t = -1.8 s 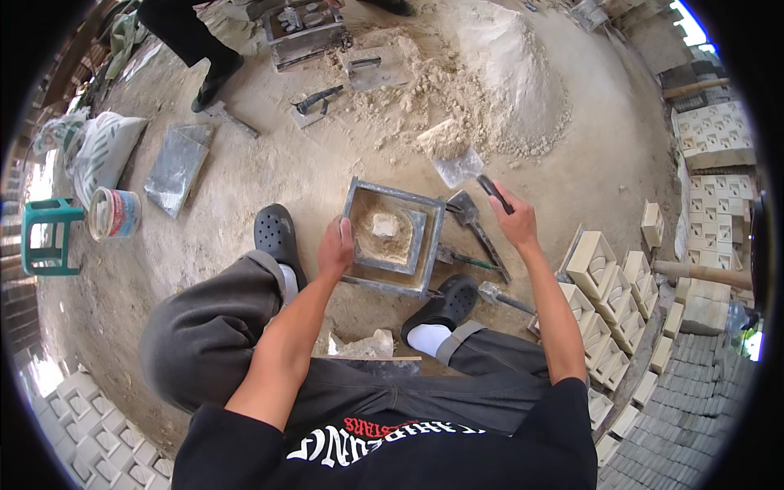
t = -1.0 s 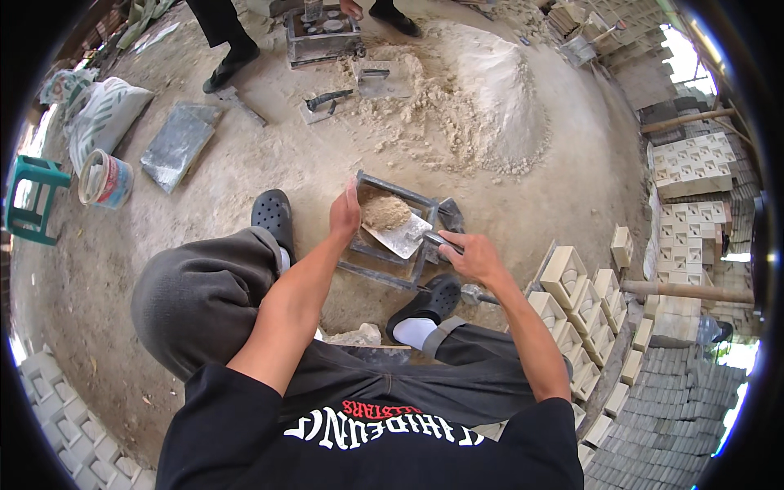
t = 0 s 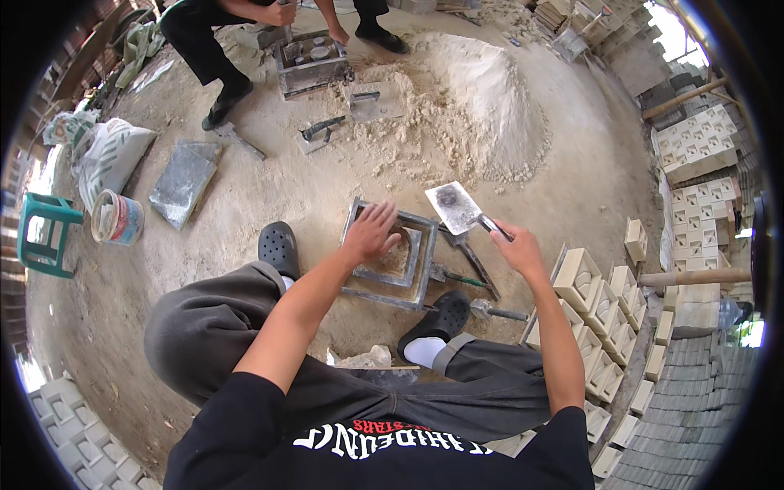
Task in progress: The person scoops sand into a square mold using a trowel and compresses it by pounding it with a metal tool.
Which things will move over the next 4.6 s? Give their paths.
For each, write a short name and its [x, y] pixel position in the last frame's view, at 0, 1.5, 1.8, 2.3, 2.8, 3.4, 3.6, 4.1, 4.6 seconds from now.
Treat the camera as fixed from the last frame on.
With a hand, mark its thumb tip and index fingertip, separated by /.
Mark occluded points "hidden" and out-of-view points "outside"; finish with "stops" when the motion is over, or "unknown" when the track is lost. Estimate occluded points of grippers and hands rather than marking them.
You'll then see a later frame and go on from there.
square-bladed trowel with black handle: [463, 213] [444, 220] [422, 266] [428, 258] [444, 271] [471, 269] [473, 266] [461, 207] [433, 150]
left hand: [396, 240]/[394, 215] [375, 186]/[374, 178] [410, 180]/[413, 199] [433, 202]/[426, 215] [423, 219]/[421, 214] [421, 231]/[410, 227] [424, 230]/[413, 228] [424, 232]/[417, 231] [431, 253]/[431, 241]
right hand: [492, 236]/[493, 225] [471, 248]/[476, 235] [449, 292]/[453, 278] [456, 272]/[460, 264] [477, 285]/[477, 281] [497, 294]/[499, 288] [498, 292]/[500, 287] [479, 223]/[481, 219] [437, 160]/[443, 160]

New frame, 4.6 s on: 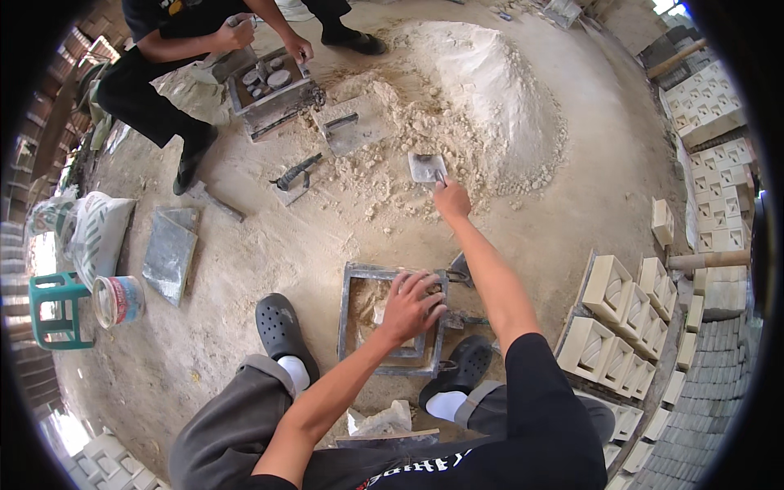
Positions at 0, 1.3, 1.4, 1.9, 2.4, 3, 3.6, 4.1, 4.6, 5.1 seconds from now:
square-bladed trowel with black handle: [431, 171] [475, 345] [476, 344] [492, 327] [497, 268] [460, 198] [436, 284] [414, 344] [396, 360] [418, 341]
left hand: [442, 310]/[441, 297] [431, 337]/[424, 300] [431, 340]/[423, 302] [433, 346]/[428, 310] [442, 327]/[431, 289] [413, 301]/[400, 272] [303, 297]/[319, 301] [326, 313]/[347, 314] [331, 314]/[346, 304] [383, 359]/[357, 334]
right hand: [438, 185]/[445, 181] [513, 353]/[505, 337] [508, 352]/[499, 338] [518, 340]/[513, 331] [524, 286]/[523, 273] [472, 213]/[477, 208] [487, 300]/[484, 282] [459, 350]/[450, 335] [427, 364]/[419, 348] [451, 350]/[454, 340]

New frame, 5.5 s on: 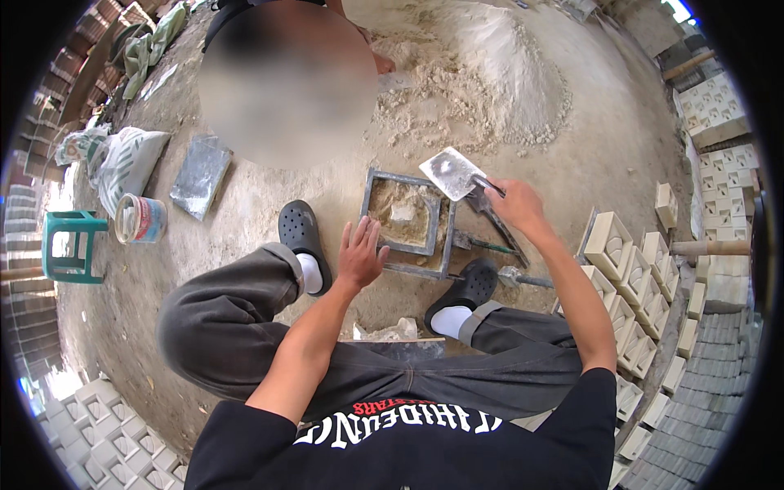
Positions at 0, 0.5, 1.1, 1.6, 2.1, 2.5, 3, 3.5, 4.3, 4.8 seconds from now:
square-bladed trowel with black handle: [462, 178] [465, 142] [434, 107] [451, 119] [463, 219] [449, 238] [439, 242] [453, 236] [410, 122] [428, 119]
left hand: [387, 250]/[376, 222] [387, 255]/[372, 223] [389, 255]/[375, 225] [390, 250]/[375, 219] [357, 249]/[356, 270] [363, 252]/[389, 260] [343, 256]/[379, 248] [397, 257]/[378, 235] [396, 248]/[382, 215] [394, 244]/[381, 212]
right hand: [490, 191]/[491, 181] [479, 156]/[483, 154] [442, 113]/[447, 113] [473, 132]/[476, 126] [506, 234]/[501, 219] [493, 252]/[483, 239] [483, 258]/[467, 252] [511, 258]/[494, 251] [419, 131]/[425, 129] [443, 134]/[448, 130]

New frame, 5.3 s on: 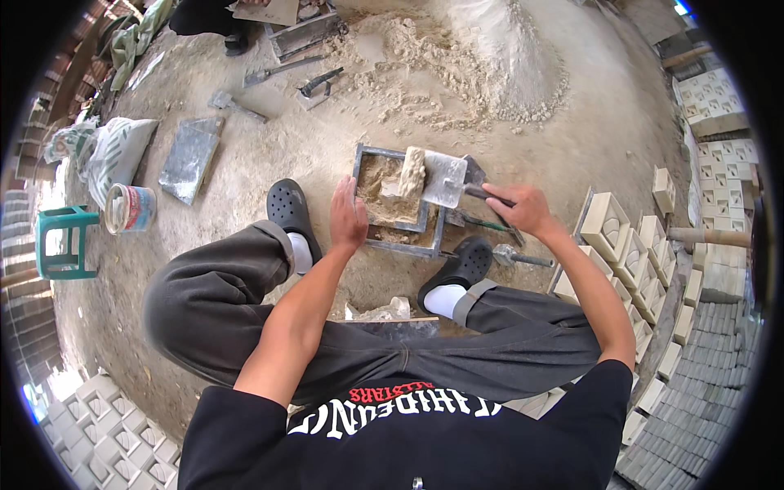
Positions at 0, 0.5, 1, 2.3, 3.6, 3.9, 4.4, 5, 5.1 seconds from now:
square-bladed trowel with black handle: [452, 184] [432, 197] [474, 155] [470, 125] [482, 245] [484, 246] [495, 230] [501, 225] [507, 225]
left hand: [358, 200]/[351, 178] [381, 220]/[368, 191] [406, 233]/[399, 201] [389, 219]/[372, 185] [436, 253]/[437, 204] [421, 256]/[428, 227] [445, 243]/[442, 205] [440, 260]/[444, 224] [442, 266]/[444, 226]
right hand: [492, 200]/[488, 186] [484, 223]/[466, 212] [506, 187]/[506, 170] [500, 149]/[502, 139] [506, 255]/[500, 245] [505, 260]/[502, 248] [513, 248]/[513, 235] [519, 243]/[519, 232] [523, 242]/[522, 230]

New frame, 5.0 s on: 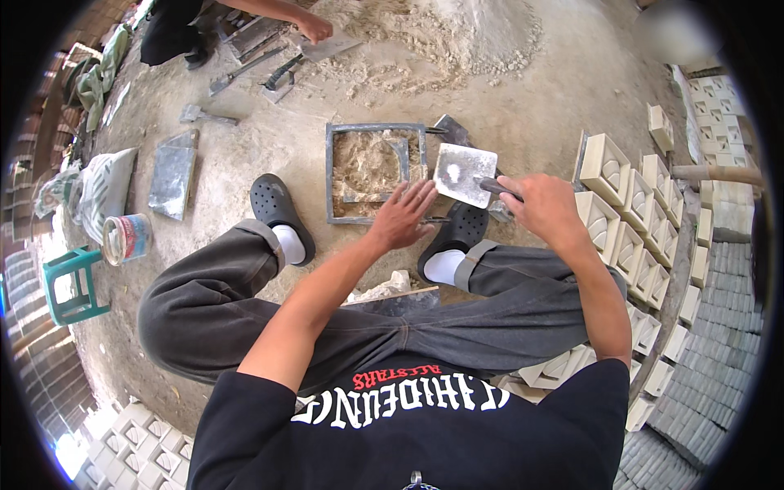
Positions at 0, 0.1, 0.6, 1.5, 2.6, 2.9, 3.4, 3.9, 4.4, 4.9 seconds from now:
square-bladed trowel with black handle: [475, 179] [483, 179] [481, 168] [477, 103] [483, 116] stops
metal tamper with green handle: [469, 177] [469, 177] [469, 177] [469, 177] [467, 170] [472, 165] [449, 174] [387, 215] [373, 169] [360, 142]
left hand: [433, 227]/[431, 190] [437, 233]/[432, 192] [439, 209]/[422, 169] [364, 180]/[334, 152] [435, 199]/[435, 164] [430, 194]/[415, 156] [428, 238]/[434, 200] [378, 205]/[360, 165] [372, 192]/[343, 158] [364, 187]/[330, 159]
right hand: [508, 197]/[507, 185] [513, 196]/[511, 183] [517, 187]/[516, 173] [491, 124]/[496, 126] [476, 187]/[485, 177] [487, 179]/[497, 179] [487, 186]/[485, 183] [459, 220]/[444, 213] [460, 153]/[455, 181] [444, 165]/[449, 197]

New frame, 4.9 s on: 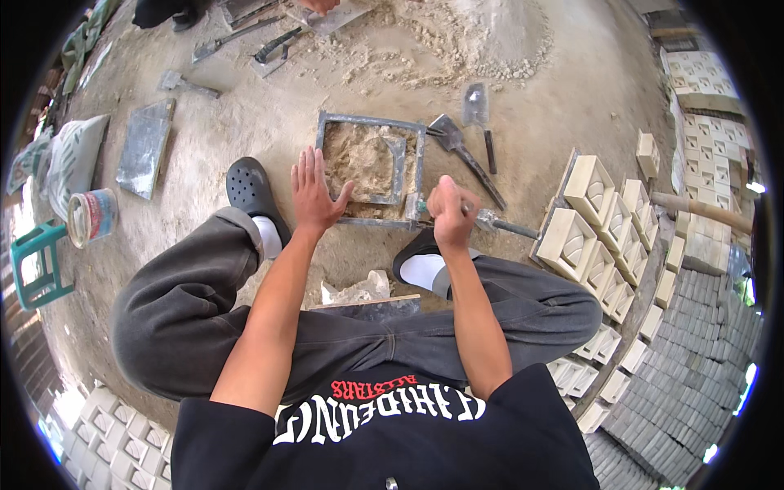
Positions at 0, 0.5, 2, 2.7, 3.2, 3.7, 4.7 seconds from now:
right hand: [449, 179]/[448, 212] [442, 182]/[442, 213] [444, 181]/[440, 212] [466, 183]/[458, 215] [444, 179]/[439, 211] [428, 174]/[425, 203] [442, 162]/[441, 195]

